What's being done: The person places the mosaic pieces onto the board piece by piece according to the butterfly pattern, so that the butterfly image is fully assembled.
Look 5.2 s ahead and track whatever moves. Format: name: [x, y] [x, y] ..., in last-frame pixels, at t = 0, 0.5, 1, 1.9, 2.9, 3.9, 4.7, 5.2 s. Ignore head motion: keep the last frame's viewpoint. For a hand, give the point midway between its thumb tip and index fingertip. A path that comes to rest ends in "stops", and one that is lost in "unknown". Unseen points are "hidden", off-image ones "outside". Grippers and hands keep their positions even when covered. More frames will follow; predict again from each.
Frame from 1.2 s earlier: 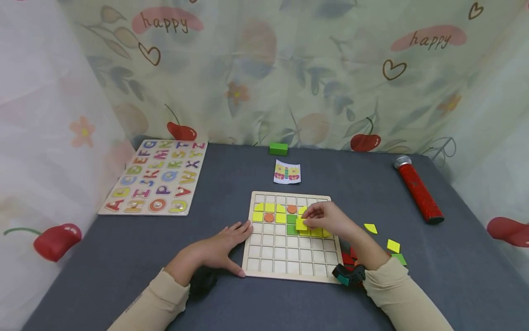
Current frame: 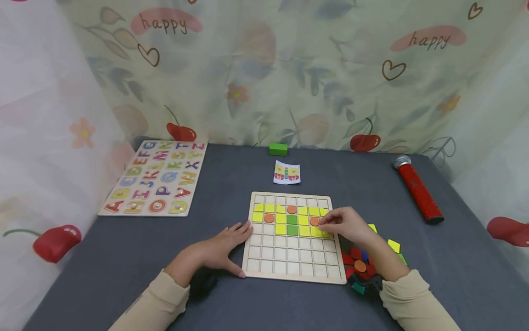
yellow square tile: [393, 246] [393, 246] [393, 244] [368, 226] [271, 225] [269, 229] stops
yellow quarter-circle tile: [373, 227] [373, 227] [373, 227] [373, 227] [373, 227] hidden [370, 227] [363, 222]
right hand: [317, 224] [364, 229] [382, 239] [363, 221] [273, 219] [318, 214] [364, 226] [357, 217]

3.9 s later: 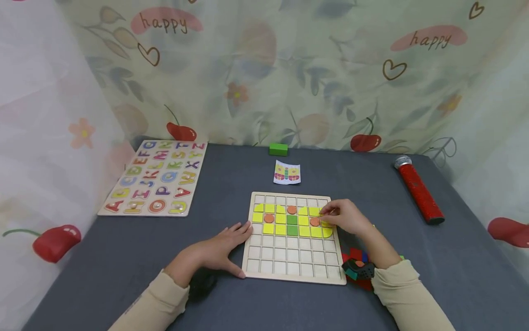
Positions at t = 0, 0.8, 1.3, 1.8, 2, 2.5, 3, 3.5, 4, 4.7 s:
yellow quarter-circle tile: hidden [371, 227] [363, 222] [315, 214] [297, 215] [258, 224] stops
right hand: [318, 215] [364, 226] [357, 217] [315, 210] [296, 210] [260, 219] [259, 223] [275, 220] [320, 226] [343, 252]

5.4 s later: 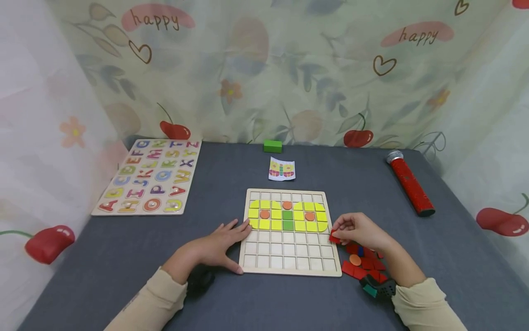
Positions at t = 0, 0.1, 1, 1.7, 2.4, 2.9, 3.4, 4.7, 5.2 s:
red square tile: [348, 268] [348, 268] [348, 268] [348, 267] [340, 245] [314, 237] stops
red square tile: [360, 274] [360, 274] [360, 274] [360, 274] [360, 274] [360, 274] [360, 274] [360, 271] [350, 251]
right hand: [330, 231] [325, 230] [329, 237] [344, 263] [337, 240] [312, 232] [314, 233] [355, 266] [345, 244]

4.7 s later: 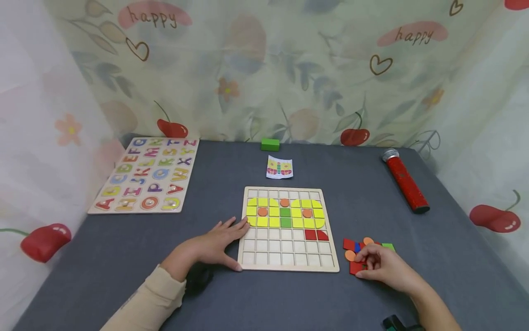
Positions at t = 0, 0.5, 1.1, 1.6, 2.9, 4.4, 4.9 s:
red square tile: [356, 268] [347, 247] [304, 233] [298, 235] stops
green square tile: [388, 247] [388, 247] [388, 247] [388, 247] [389, 248] [300, 226] [287, 234]
right hand: [352, 263] [342, 241] [301, 228] [297, 229] [383, 243] [299, 222] [284, 230]

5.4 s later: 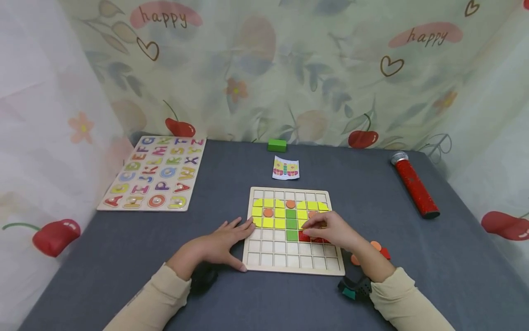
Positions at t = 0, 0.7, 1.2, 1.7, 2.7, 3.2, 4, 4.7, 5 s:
red square tile: [368, 264] [368, 264] [369, 264] [368, 263] [307, 225] [281, 232] stops
right hand: [302, 229] [360, 248] [362, 259] [360, 258] [303, 227] [278, 228] [307, 233] [350, 242] [350, 244]

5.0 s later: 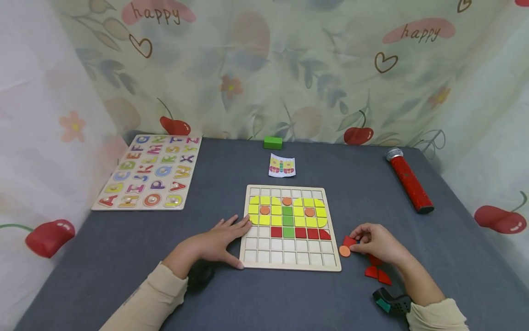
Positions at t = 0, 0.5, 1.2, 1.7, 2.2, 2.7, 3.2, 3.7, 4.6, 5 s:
red square tile: [350, 242] [338, 232] [277, 227] [264, 232] stops
red quarter-circle tile: [375, 261] [375, 261] [375, 261] [375, 261] [375, 261] [375, 261] [375, 261] [374, 258] [335, 236] [293, 227]
right hand: [346, 240] [334, 226] [277, 223] [265, 226] [280, 225] [329, 227] [363, 246] [368, 254] [330, 233] [291, 224]

